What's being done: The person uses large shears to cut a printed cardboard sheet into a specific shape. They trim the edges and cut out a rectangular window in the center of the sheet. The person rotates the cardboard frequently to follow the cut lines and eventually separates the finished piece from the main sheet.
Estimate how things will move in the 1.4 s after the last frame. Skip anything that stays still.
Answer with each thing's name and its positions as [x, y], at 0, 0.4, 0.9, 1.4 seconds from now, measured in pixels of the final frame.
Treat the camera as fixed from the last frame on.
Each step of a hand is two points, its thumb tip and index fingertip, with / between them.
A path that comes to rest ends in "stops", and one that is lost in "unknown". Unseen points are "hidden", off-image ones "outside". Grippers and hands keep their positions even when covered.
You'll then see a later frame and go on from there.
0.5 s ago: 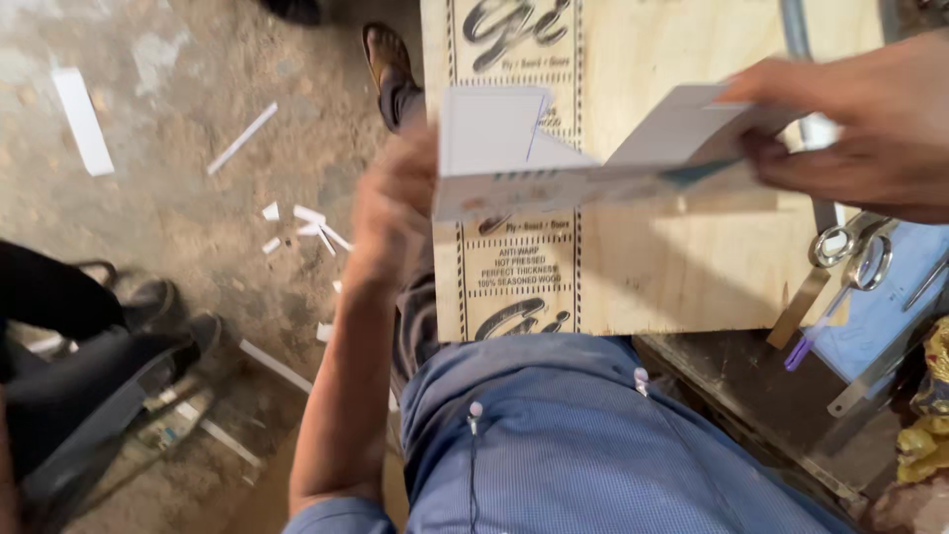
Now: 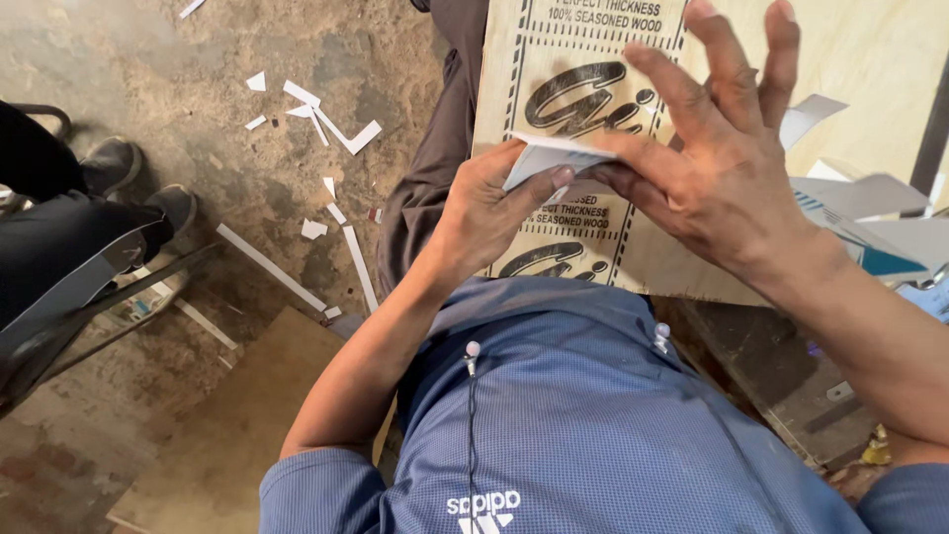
printed die-cut cardboard sheet: [727, 193] [667, 207] [627, 234] [609, 268]
left hand: [564, 177]/[570, 150] [537, 191]/[530, 177] [515, 206]/[505, 183] [535, 225]/[515, 214]
right hand: [599, 183]/[607, 133] [623, 232]/[703, 103] [610, 251]/[618, 204] [702, 313]/[732, 246]

